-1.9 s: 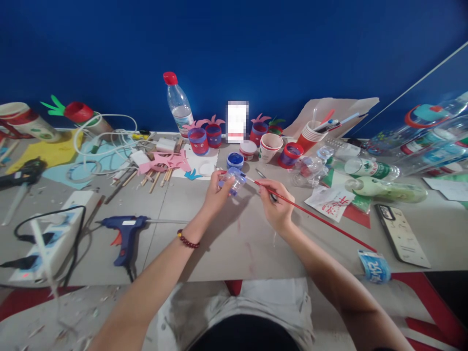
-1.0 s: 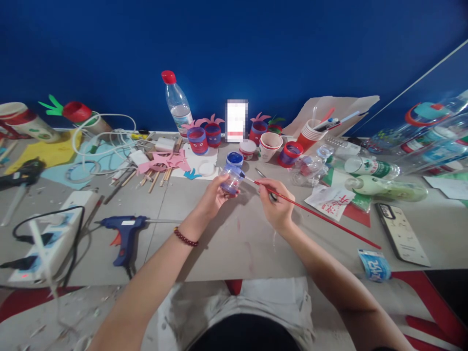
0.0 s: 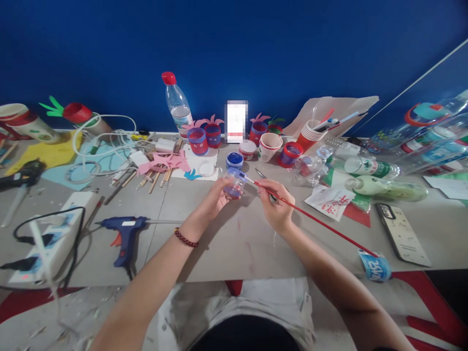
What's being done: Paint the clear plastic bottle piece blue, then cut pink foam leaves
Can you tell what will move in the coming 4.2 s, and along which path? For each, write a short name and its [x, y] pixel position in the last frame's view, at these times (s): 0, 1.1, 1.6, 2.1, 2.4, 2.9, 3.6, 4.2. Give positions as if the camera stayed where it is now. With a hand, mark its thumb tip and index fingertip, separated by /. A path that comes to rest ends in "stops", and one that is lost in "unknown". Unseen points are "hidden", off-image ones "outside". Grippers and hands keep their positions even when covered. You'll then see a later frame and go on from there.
clear plastic bottle piece with blue paint: [234, 184] [229, 182] [227, 179] [232, 182] [232, 181] [231, 182] [228, 174] [227, 174]
long red paintbrush: [307, 214] [309, 212] [310, 211] [311, 215] [311, 214] [312, 214] [313, 213] [307, 191]
left hand: [233, 177]/[234, 181] [221, 175]/[231, 181] [219, 170]/[229, 178] [244, 188]/[227, 178] [242, 184]/[228, 178] [228, 173]/[234, 180] [221, 166]/[230, 175] [232, 175]/[230, 172]
right hand: [262, 189]/[258, 186] [263, 189]/[258, 186] [263, 187]/[259, 184] [265, 188]/[261, 184] [265, 188]/[260, 184] [265, 189]/[261, 184] [267, 187]/[263, 182] [271, 177]/[268, 177]

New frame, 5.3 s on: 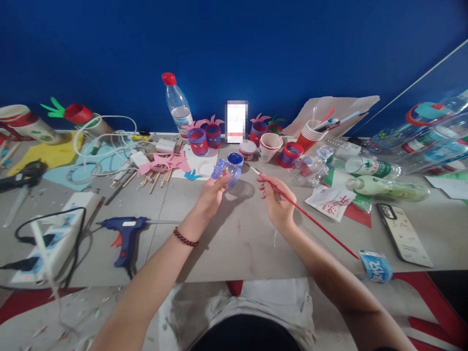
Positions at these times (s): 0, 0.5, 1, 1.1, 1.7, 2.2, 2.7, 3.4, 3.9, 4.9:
long red paintbrush: [301, 210] [300, 195] [296, 190] [296, 190] [301, 188] [295, 191] [305, 189] [303, 189] [295, 193] [299, 188]
left hand: [231, 175]/[228, 172] [228, 173]/[228, 172] [232, 177]/[231, 177] [233, 177]/[230, 178] [233, 179]/[231, 178] stops
right hand: [266, 184]/[261, 178] [260, 184]/[260, 182] [254, 188]/[257, 190] [254, 188]/[256, 190] [259, 184]/[263, 186] [252, 190]/[258, 191] [265, 185]/[268, 187] [260, 186]/[265, 188] [253, 190]/[257, 192] [259, 187]/[262, 189]

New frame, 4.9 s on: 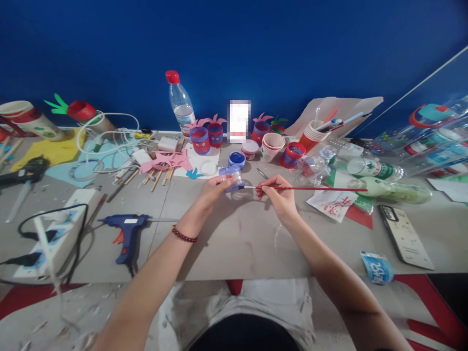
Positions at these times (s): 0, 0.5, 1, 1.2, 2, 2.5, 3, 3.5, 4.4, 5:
clear plastic bottle piece with blue paint: [231, 178] [231, 177] [232, 178] [232, 178] [232, 179] [226, 174] [226, 174] [226, 174] [225, 175] [225, 171]
long red paintbrush: [301, 188] [308, 186] [304, 187] [308, 186] [313, 195] [307, 213] [293, 229] [291, 234] [280, 246] [311, 157]
left hand: [237, 178]/[235, 179] [231, 175]/[235, 175] [231, 178]/[236, 177] [231, 178]/[236, 177] [238, 179]/[238, 180] [234, 176]/[230, 170] [236, 177]/[227, 174] [236, 177]/[227, 176] [232, 174]/[225, 176] [226, 171]/[225, 170]
right hand: [261, 187]/[264, 189] [273, 184]/[276, 186] [266, 185]/[271, 186] [270, 185]/[274, 186] [265, 188]/[269, 191] [263, 186]/[257, 185] [253, 198]/[245, 196] [254, 199]/[246, 195] [243, 208]/[236, 206] [267, 151]/[264, 154]

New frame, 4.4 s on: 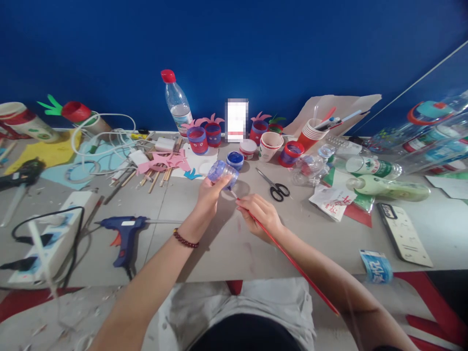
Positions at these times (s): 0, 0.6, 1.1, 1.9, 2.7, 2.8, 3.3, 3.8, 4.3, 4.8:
long red paintbrush: [279, 247] [309, 156] [273, 128] [269, 126] [288, 121] [301, 120] [275, 136] [279, 132] [281, 132] [284, 130]
left hand: [230, 174]/[223, 176] [224, 171]/[223, 170] stops
right hand: [242, 208]/[234, 206] [265, 151]/[263, 154] [244, 144]/[243, 151] [242, 143]/[243, 153] [250, 138]/[252, 146] [255, 136]/[256, 144] [243, 155]/[247, 162] stops

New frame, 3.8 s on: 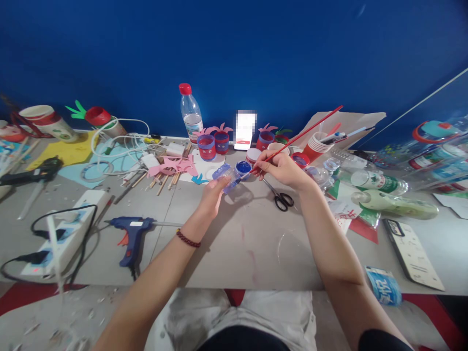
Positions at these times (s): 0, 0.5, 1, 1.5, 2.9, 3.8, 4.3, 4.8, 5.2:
clear plastic bottle piece with blue paint: [226, 177] [225, 177] [226, 177] [224, 177] [225, 177] [218, 174] stops
long red paintbrush: [287, 144] [289, 145] [292, 143] [287, 147] [291, 144] [301, 168] [305, 176] [301, 156] [293, 153]
left hand: [231, 176]/[228, 178] [231, 176]/[228, 179] [232, 176]/[227, 179] [231, 175]/[227, 179] [231, 175]/[227, 178] [220, 170]/[218, 174] [220, 169]/[218, 174] [221, 171]/[219, 175] [225, 172]/[222, 175]
right hand: [252, 162]/[257, 170] [252, 164]/[256, 170] [251, 163]/[258, 170] [251, 166]/[253, 173] [252, 161]/[257, 170] [242, 176]/[237, 179] [242, 176]/[237, 182] [245, 172]/[246, 175] [243, 172]/[248, 175]

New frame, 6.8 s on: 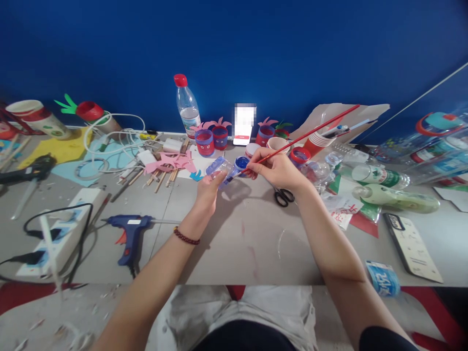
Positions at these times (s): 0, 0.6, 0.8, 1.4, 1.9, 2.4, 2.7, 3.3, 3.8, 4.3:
long red paintbrush: [291, 144] [311, 136] [305, 138] [288, 167] [276, 183] [307, 152] [288, 145] [291, 141] [289, 143] [300, 138]
left hand: [227, 170]/[222, 172] [227, 170]/[223, 171] [227, 170]/[224, 171] [227, 171]/[225, 168] [231, 172]/[232, 167] [225, 168]/[226, 168] stops
right hand: [243, 167]/[252, 169] [260, 154]/[268, 158] [260, 155]/[265, 159] [247, 155]/[244, 150] [232, 174]/[237, 156] [258, 153]/[262, 154] [253, 156]/[256, 163] [253, 153]/[258, 162] [250, 154]/[254, 162] [257, 148]/[263, 160]

